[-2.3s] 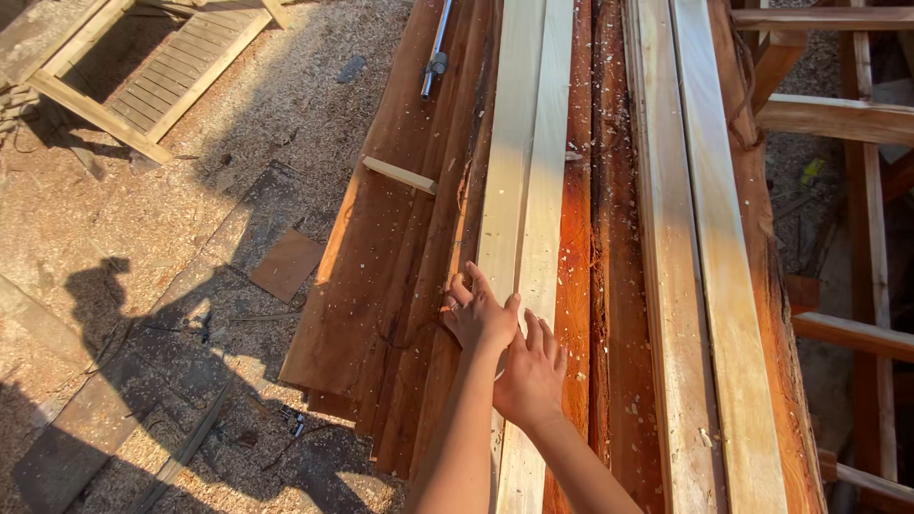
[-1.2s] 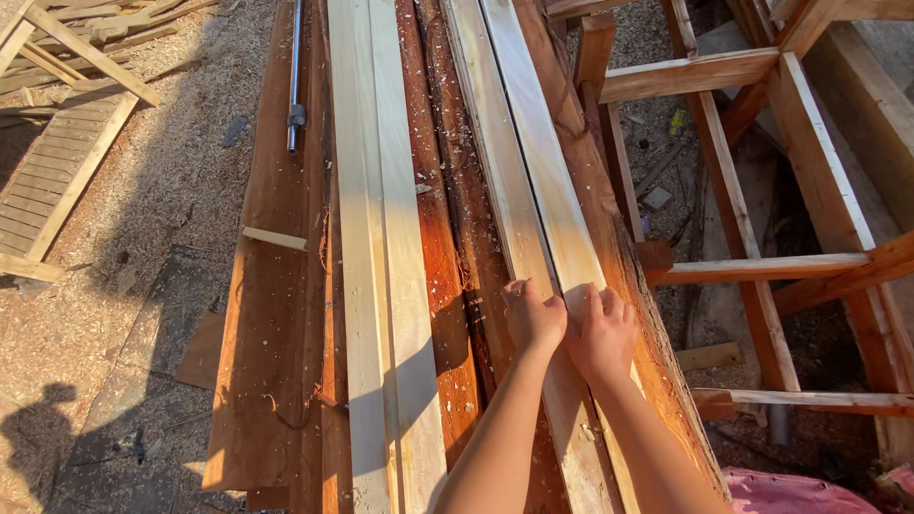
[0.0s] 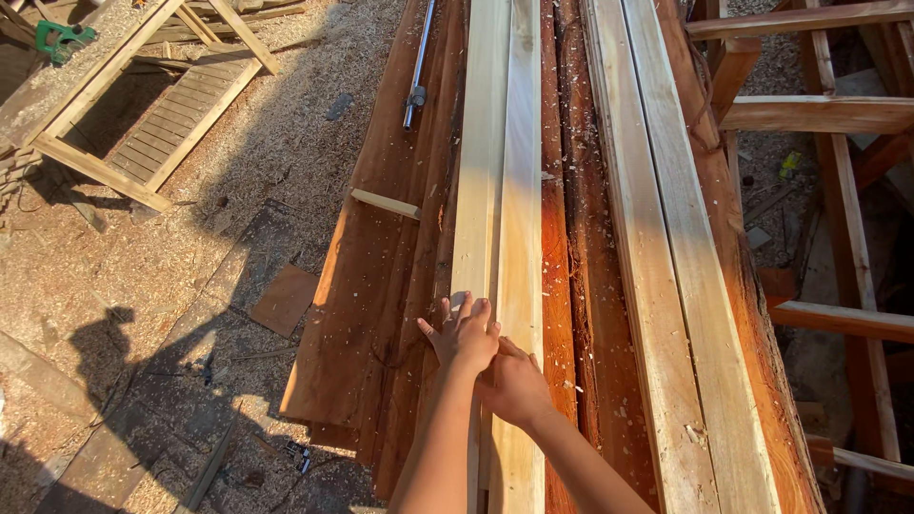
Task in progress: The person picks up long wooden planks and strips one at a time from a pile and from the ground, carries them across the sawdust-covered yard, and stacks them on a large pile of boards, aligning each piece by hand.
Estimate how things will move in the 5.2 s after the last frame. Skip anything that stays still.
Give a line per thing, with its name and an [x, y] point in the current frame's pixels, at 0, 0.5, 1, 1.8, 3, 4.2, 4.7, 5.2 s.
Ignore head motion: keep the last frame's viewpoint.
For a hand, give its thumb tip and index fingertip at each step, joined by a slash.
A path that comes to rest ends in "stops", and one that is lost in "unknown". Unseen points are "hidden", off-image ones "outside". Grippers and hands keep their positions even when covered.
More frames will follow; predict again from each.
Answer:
long tan wooden plank: [646, 236] [655, 240] [666, 238] [553, 214] [486, 222] [476, 209] [476, 209] [478, 233]
long pale plank with orange grain: hidden hidden hidden [637, 242] [637, 242] [627, 225] [503, 226] [508, 237]
left hand: [495, 322]/[483, 302] [639, 315]/[607, 292] [648, 309]/[629, 314] [527, 272]/[532, 295] [500, 320]/[480, 284] [620, 268]/[615, 293] [476, 310]/[442, 291] [527, 337]/[463, 311]
right hand: [473, 381]/[485, 373] [664, 337]/[721, 312] [625, 370]/[675, 322] [512, 346]/[555, 300] [541, 358]/[541, 331] [603, 333]/[658, 314] [477, 383]/[513, 326] [537, 329]/[539, 308]

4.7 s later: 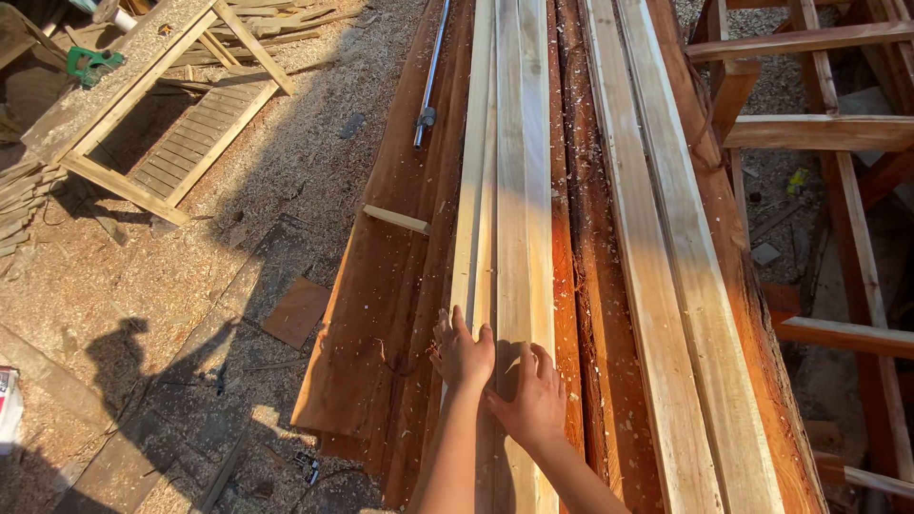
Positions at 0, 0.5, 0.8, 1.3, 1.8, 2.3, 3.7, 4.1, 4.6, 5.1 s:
long tan wooden plank: [486, 228] [488, 250] [488, 256] [474, 248] [425, 256] [273, 343] outside outside hidden hidden
left hand: [487, 325]/[454, 306] [537, 353]/[474, 326] [538, 366]/[475, 327] [515, 363]/[471, 343] [424, 379]/[383, 360] [206, 513]/[177, 489] outside outside outside unknown
right hand: [487, 397]/[523, 341] [547, 344]/[549, 323] [538, 343]/[529, 333] [502, 336]/[502, 347] [460, 332]/[456, 290] [259, 405]/[218, 386] outside outside outside unknown

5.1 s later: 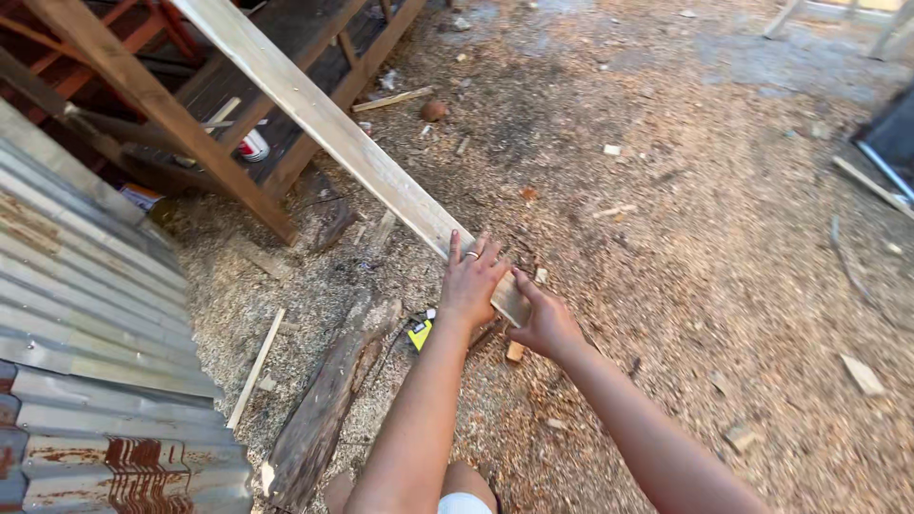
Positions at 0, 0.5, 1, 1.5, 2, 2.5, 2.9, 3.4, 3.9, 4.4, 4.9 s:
long tan wooden plank: [421, 214] [348, 154] [329, 123] [288, 139] [295, 148] [308, 154] [308, 154] [308, 154] [308, 154] hidden hidden
left hand: [488, 303]/[505, 268] [408, 196]/[418, 168] [372, 136]/[376, 123] [324, 148]/[319, 121] [308, 159]/[285, 134] [289, 162]/[264, 148] [255, 186]/[221, 174] [218, 302]/[159, 293] [170, 434]/[80, 473] outside outside
right hand: [509, 335]/[517, 269] [433, 221]/[426, 167] [394, 162]/[388, 125] [338, 159]/[333, 127] [325, 156]/[316, 127] [305, 155]/[286, 131] [287, 182]/[246, 154] [255, 287]/[172, 292] [200, 395]/[102, 430] [129, 486]/outside outside

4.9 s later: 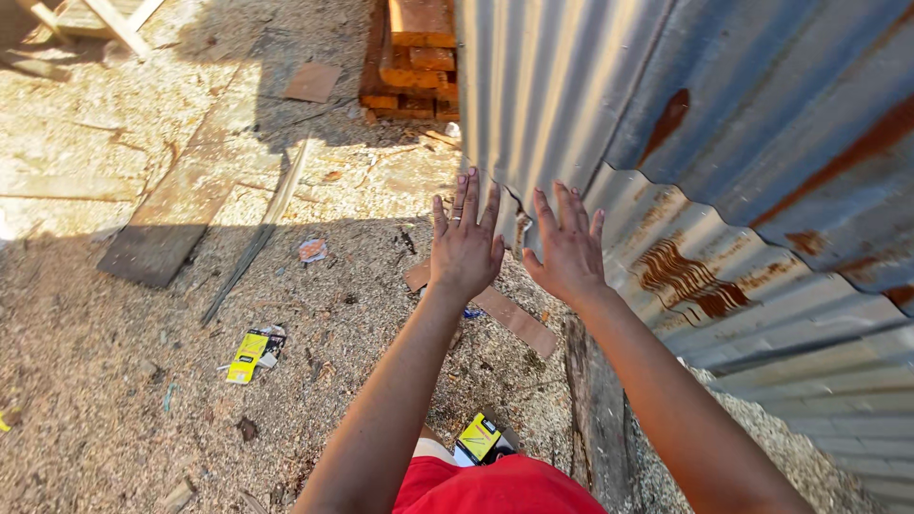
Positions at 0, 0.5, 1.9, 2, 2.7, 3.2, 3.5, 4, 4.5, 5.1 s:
left hand: [500, 238]/[491, 184] [417, 205]/[409, 163] [431, 12]/outside [441, 4]/outside [513, 28]/[537, 11] [500, 32]/[517, 25] [518, 20]/[526, 11] [498, 27]/[489, 31] outside/[469, 5] [401, 115]/[405, 130]
right hand: [528, 252]/[541, 190] [441, 211]/[449, 155] [460, 28]/outside [468, 19]/outside [547, 47]/[569, 26] [555, 38]/[584, 29] [547, 25]/[575, 15] [478, 24]/[513, 21] [433, 53]/[461, 52] [380, 126]/[403, 125]

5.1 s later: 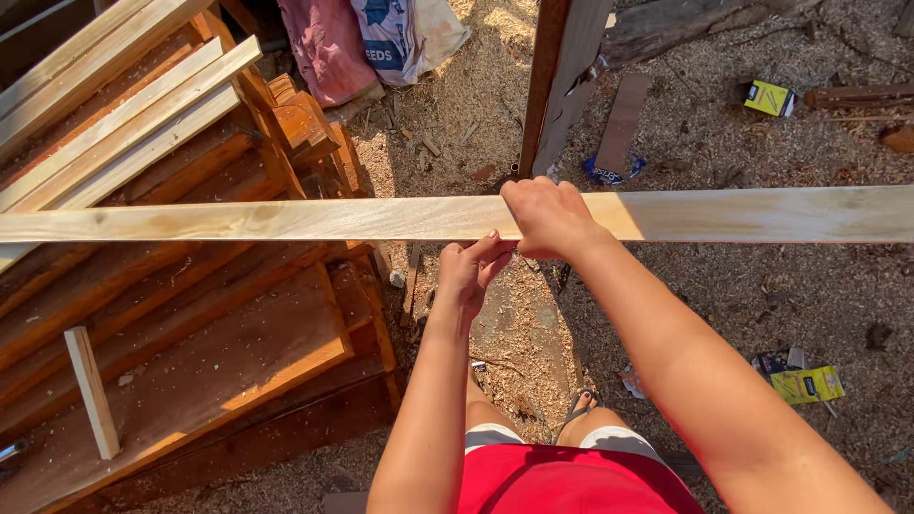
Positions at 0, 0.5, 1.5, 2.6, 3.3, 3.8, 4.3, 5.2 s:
long pale plank with dark knot: [457, 218] [763, 289] outside outside outside outside outside outside
left hand: [487, 229]/[494, 230] [634, 257]/[629, 248] outside outside outside outside outside outside
right hand: [527, 242]/[516, 207] [854, 351]/[859, 278] outside outside outside outside outside outside

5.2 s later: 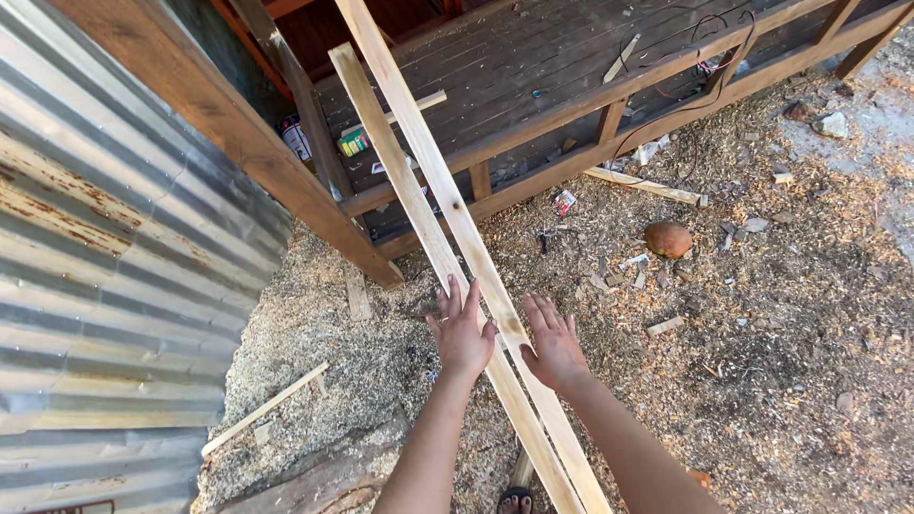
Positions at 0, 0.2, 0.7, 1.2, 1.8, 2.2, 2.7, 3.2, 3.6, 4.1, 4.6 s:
left hand: [492, 326]/[474, 279] [493, 333]/[473, 284] [461, 404]/[422, 348] outside outside outside outside outside outside outside outside
right hand: [523, 347]/[528, 294] [527, 355]/[526, 300] [511, 389]/[491, 327] outside/[325, 463] outside outside outside outside outside outside outside

